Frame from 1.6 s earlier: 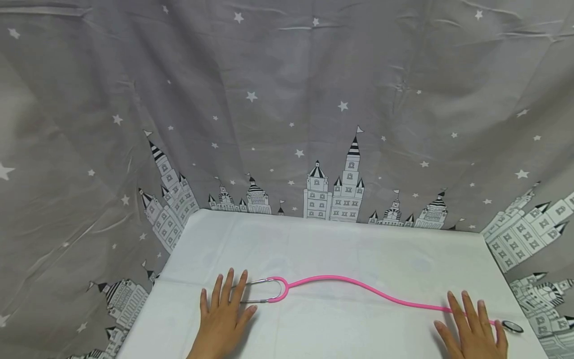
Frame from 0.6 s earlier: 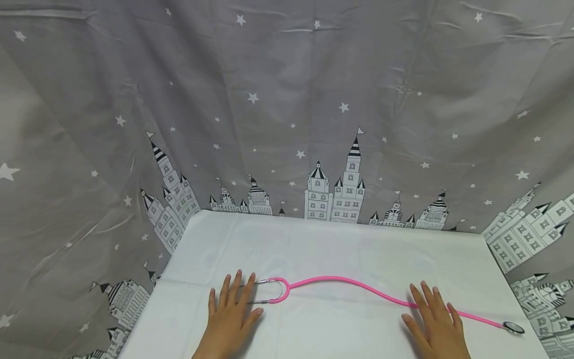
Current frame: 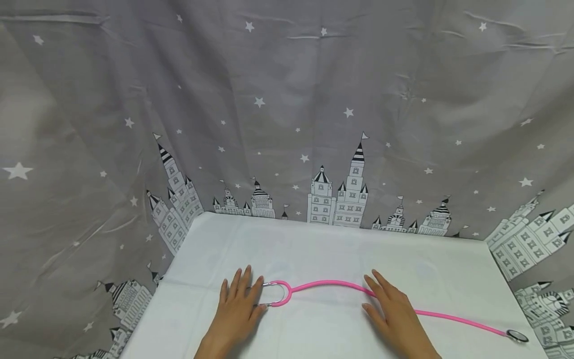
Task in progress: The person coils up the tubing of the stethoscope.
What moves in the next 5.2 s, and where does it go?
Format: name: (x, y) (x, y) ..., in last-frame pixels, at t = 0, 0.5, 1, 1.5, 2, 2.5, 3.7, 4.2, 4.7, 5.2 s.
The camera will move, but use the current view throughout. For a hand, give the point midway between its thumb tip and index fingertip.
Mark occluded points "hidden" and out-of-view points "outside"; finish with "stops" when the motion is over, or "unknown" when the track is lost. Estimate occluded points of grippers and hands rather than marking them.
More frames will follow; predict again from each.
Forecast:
pink stethoscope: (350, 284) (350, 284) (317, 281) (312, 278) (316, 275) (328, 277) (336, 278) (338, 279) (333, 275) (322, 278)
left hand: (254, 291) (254, 294) (255, 294) (256, 293) (259, 292) (267, 291) (269, 288) (270, 289) (273, 290) (278, 296)
right hand: (353, 290) (323, 284) (307, 283) (305, 279) (309, 277) (329, 280) (338, 281) (337, 280) (329, 276) (317, 277)

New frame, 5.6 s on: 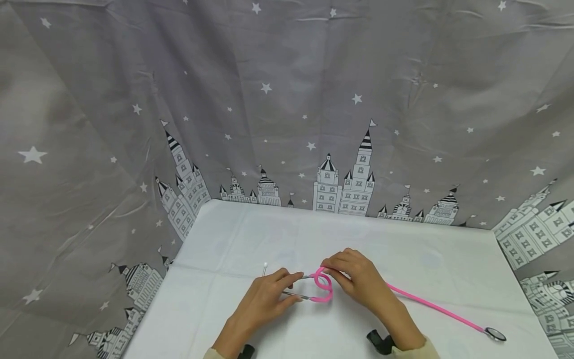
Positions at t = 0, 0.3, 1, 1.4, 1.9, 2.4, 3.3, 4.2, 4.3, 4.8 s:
pink stethoscope: (323, 279) (326, 287) (328, 298) (329, 301) (331, 303) (331, 306) (334, 301) (333, 299) stops
left hand: (292, 288) (296, 291) (300, 298) (303, 298) (305, 303) (308, 310) (310, 315) (308, 310) (307, 308) (303, 304)
right hand: (313, 268) (309, 272) (308, 279) (307, 280) (307, 282) (314, 279) (339, 263) (343, 270) (343, 274) (340, 287)

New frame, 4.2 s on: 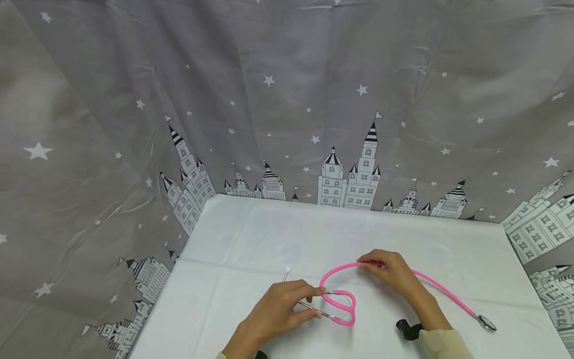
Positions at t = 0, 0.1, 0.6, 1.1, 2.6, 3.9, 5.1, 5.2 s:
pink stethoscope: (338, 293) (338, 291) (336, 289) (333, 286) (324, 284) (332, 292) (341, 297) (342, 299)
left hand: (313, 304) (312, 302) (308, 299) (305, 287) (300, 279) (313, 298) (321, 297) (323, 297)
right hand: (348, 265) (348, 268) (345, 281) (342, 294) (329, 316) (321, 278) (328, 278) (328, 279)

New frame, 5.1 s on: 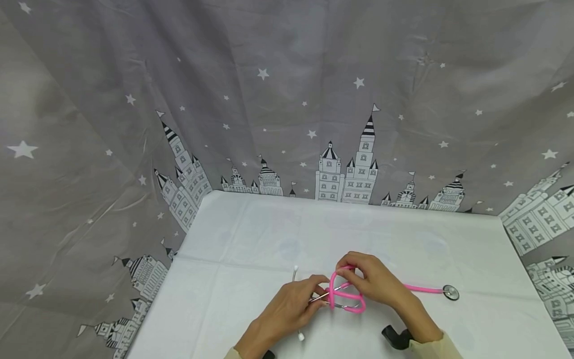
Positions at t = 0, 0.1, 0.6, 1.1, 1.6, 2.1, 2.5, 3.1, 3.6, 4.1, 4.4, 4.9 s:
pink stethoscope: (339, 293) (339, 295) (341, 298) (341, 303) (343, 303) (344, 304) (343, 304) (343, 305) (337, 289) (328, 274) (323, 273) (321, 273)
left hand: (319, 293) (321, 293) (322, 302) (322, 307) (322, 308) (322, 310) (321, 309) (320, 309) (314, 295) (306, 279) (302, 274) (300, 270)
right hand: (326, 274) (326, 275) (325, 280) (326, 282) (331, 278) (345, 271) (353, 266) (372, 263) (365, 275) (356, 306) (348, 322) (335, 337)

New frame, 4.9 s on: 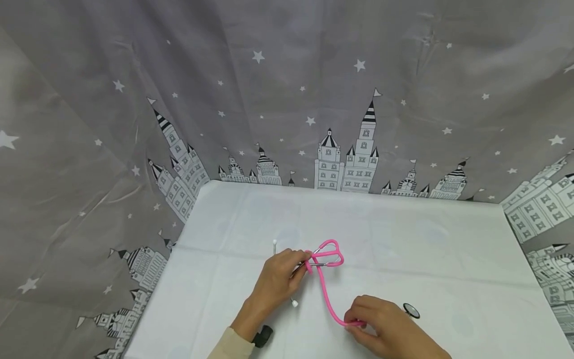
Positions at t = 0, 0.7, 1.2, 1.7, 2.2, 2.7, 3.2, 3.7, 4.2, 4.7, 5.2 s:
pink stethoscope: (320, 264) (323, 273) (338, 287) (347, 294) (349, 297) (347, 298) (345, 297) (341, 296) (342, 298) (333, 286) (323, 266)
left hand: (298, 262) (307, 269) (320, 289) (327, 297) (331, 296) (332, 294) (329, 294) (325, 294) (326, 297) (315, 285) (305, 266)
right hand: (334, 327) (312, 306) (326, 260) (333, 254) (333, 265) (332, 275) (334, 271) (343, 266) (355, 264) (360, 265) (355, 280)

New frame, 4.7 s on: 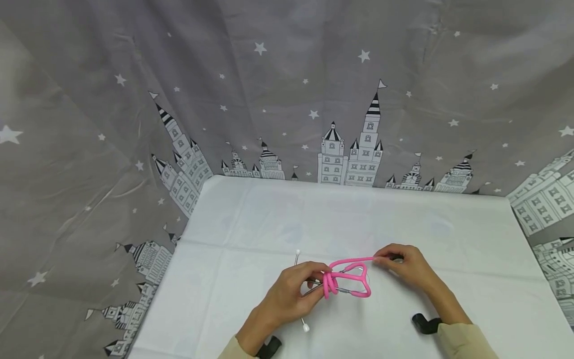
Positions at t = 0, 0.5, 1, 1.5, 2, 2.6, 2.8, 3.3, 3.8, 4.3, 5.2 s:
pink stethoscope: (336, 280) (326, 261) (315, 248) (317, 252) (325, 261) (336, 280) (341, 284) (352, 296) (355, 298) (351, 299) (337, 284)
left hand: (319, 279) (309, 260) (296, 245) (300, 248) (309, 256) (321, 278) (325, 284) (337, 296) (342, 293) (339, 295) (324, 279)
right hand: (364, 259) (359, 274) (345, 309) (327, 313) (321, 289) (326, 266) (331, 258) (344, 251) (343, 265) (352, 259) (360, 265)

